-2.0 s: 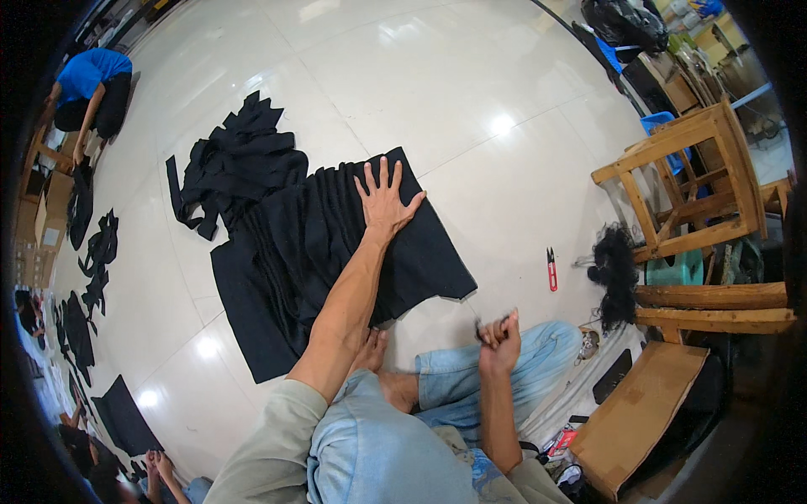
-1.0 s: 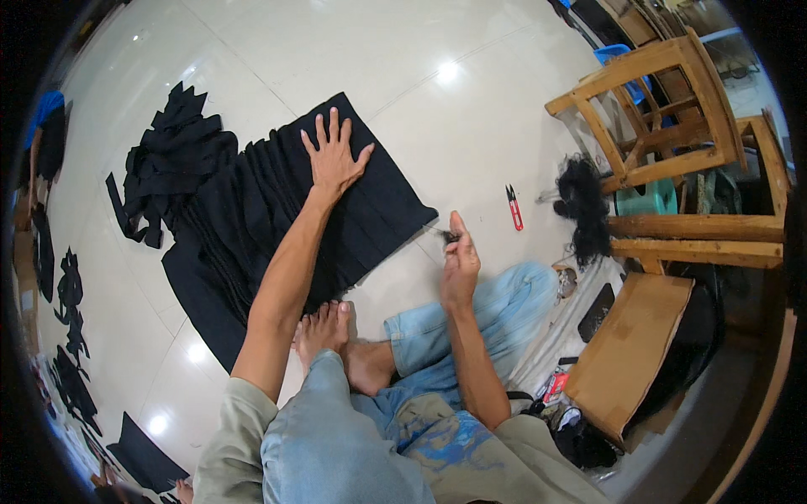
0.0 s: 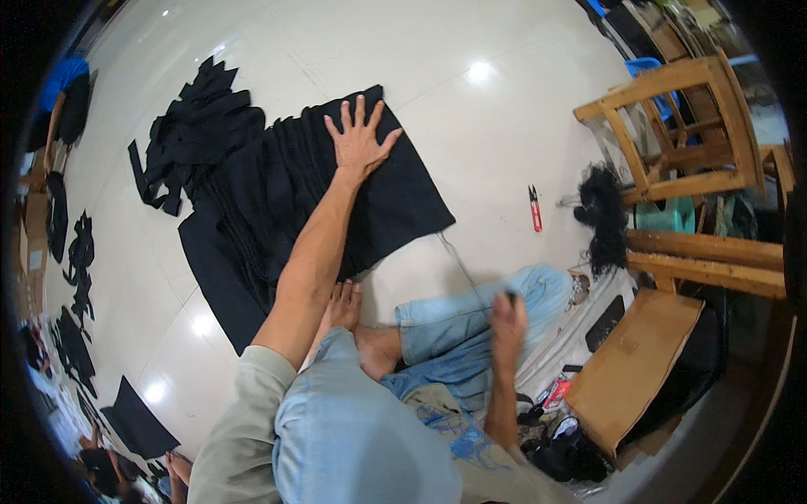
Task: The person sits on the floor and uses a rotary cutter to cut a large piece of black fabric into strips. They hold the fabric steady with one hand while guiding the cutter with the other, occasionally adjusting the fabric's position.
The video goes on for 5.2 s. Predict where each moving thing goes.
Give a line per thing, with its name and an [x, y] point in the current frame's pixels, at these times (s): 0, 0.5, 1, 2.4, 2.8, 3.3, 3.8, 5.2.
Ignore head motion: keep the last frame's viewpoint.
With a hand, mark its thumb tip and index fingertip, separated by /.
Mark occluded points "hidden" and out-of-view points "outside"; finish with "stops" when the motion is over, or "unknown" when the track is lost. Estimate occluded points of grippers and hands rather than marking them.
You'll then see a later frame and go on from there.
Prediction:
wad of black thread: [509, 299] [461, 231] [468, 280] [458, 250] [545, 345] [454, 250] [436, 233] [478, 251]
large pleated black fabric: [306, 212] [306, 212] [306, 212] [306, 212] [306, 212] [306, 212] [324, 203] [315, 201]
left hand: [399, 131]/[380, 100] [394, 132]/[373, 102] [401, 136]/[377, 105] [407, 140]/[384, 105] [404, 136]/[382, 105] [422, 207]/[435, 172] [437, 215]/[450, 193] [436, 213]/[449, 191]
right hand: [497, 298]/[498, 296] [482, 234]/[463, 241] [500, 267]/[488, 287] [435, 254]/[453, 248] [557, 330]/[547, 336] [448, 247]/[452, 245] [423, 236]/[439, 230] [470, 243]/[466, 245]

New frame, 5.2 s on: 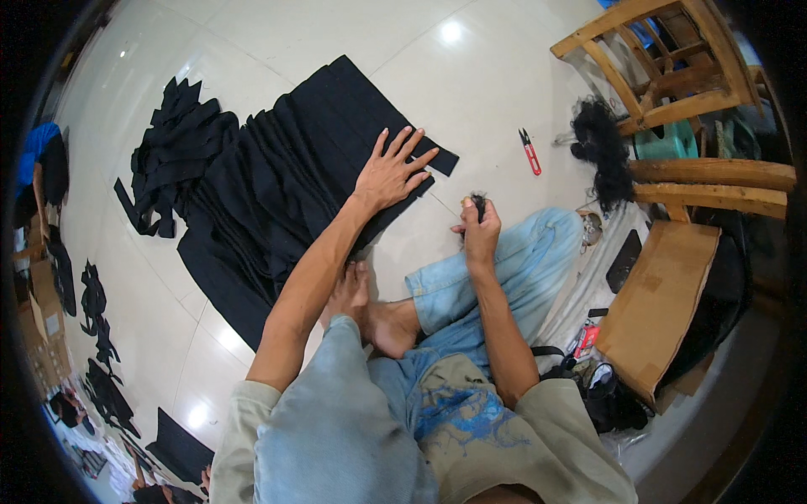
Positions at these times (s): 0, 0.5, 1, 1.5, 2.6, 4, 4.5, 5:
wad of black thread: [478, 205] [437, 204] [445, 201] [507, 258] [549, 277] [447, 213] [571, 342] [454, 208]
right hand: [468, 199]/[465, 201] [430, 202]/[436, 204] [426, 199]/[440, 206] [519, 238]/[510, 245] [544, 271]/[547, 272] [427, 209]/[440, 219] [555, 327]/[556, 330] [422, 203]/[439, 206]

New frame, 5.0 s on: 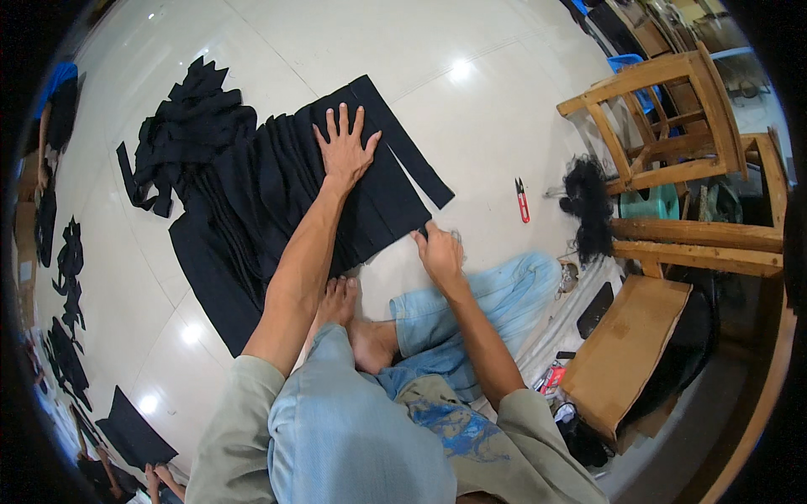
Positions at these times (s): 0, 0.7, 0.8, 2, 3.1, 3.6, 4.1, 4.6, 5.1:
wad of black thread: [443, 241] [486, 287] [483, 277] [509, 308] [455, 235] [515, 339] [427, 249] [444, 269] [455, 277]
right hand: [413, 232]/[429, 237] [505, 285]/[490, 291] [506, 271]/[489, 273] [495, 302]/[500, 306] [483, 220]/[474, 232] [533, 313]/[524, 330] [403, 241]/[419, 247] [452, 256]/[442, 263] [486, 257]/[477, 278]

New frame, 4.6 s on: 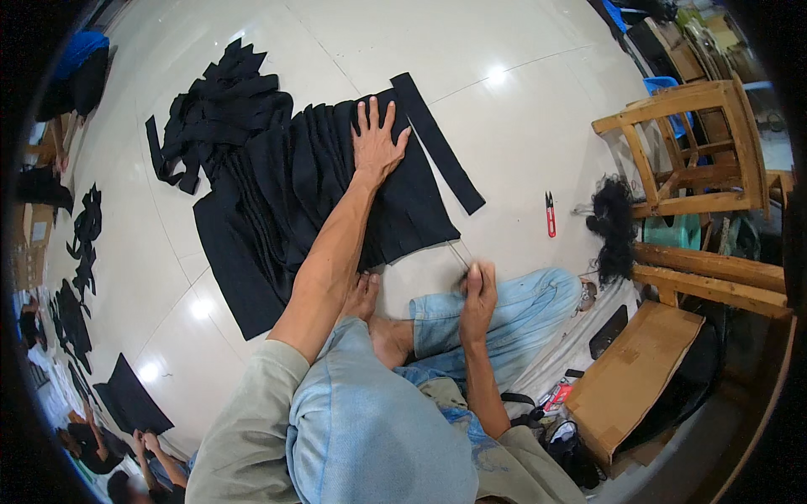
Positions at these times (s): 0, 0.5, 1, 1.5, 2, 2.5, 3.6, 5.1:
wad of black thread: [472, 277] [481, 286] [522, 384] [456, 260] [482, 266] [465, 269] [513, 386] [458, 267]
right hand: [482, 265]/[470, 271] [514, 269]/[502, 289] [549, 366]/[537, 383] [435, 247]/[448, 257] [491, 254]/[480, 271] [491, 242]/[482, 267] [540, 367]/[527, 389] [471, 243]/[460, 257]

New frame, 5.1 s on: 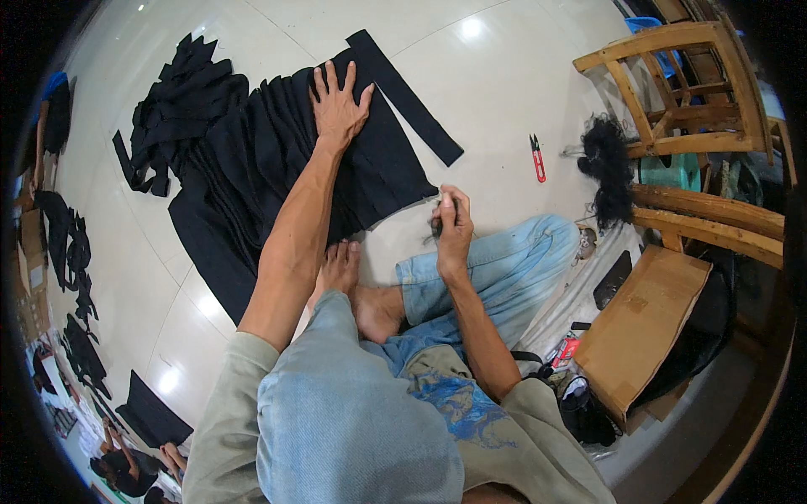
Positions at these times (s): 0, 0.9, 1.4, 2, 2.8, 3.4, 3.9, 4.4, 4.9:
wad of black thread: [439, 223] [541, 327] [502, 196] [345, 51] stops
right hand: [450, 196]/[440, 212] [552, 303]/[547, 318] [495, 196]/[493, 200] [346, 63]/[348, 52] [348, 59]/[355, 54] stops

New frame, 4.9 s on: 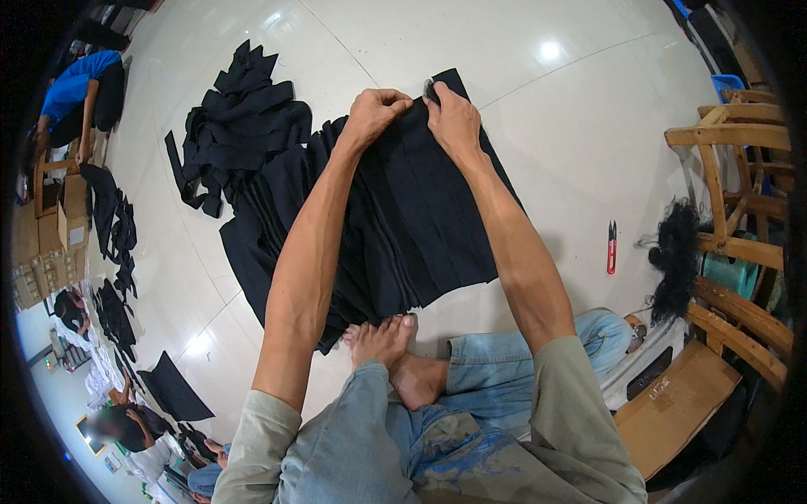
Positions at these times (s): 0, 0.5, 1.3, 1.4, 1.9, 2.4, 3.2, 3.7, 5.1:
wad of black thread: [431, 89] [430, 91] [424, 86] [424, 104] [426, 109] [421, 111] stops
left hand: [408, 104]/[407, 102] [403, 100]/[402, 98] [396, 87]/[394, 87] [392, 84]/[393, 84] [369, 47]/[366, 58] [401, 74]/[394, 86] [354, 31]/[366, 44] [420, 85]/[393, 101] [414, 74]/[403, 92]
right hand: [428, 98]/[437, 96] [426, 98]/[435, 96] [411, 100]/[424, 96] [413, 114]/[427, 107] [416, 122]/[430, 114] stops

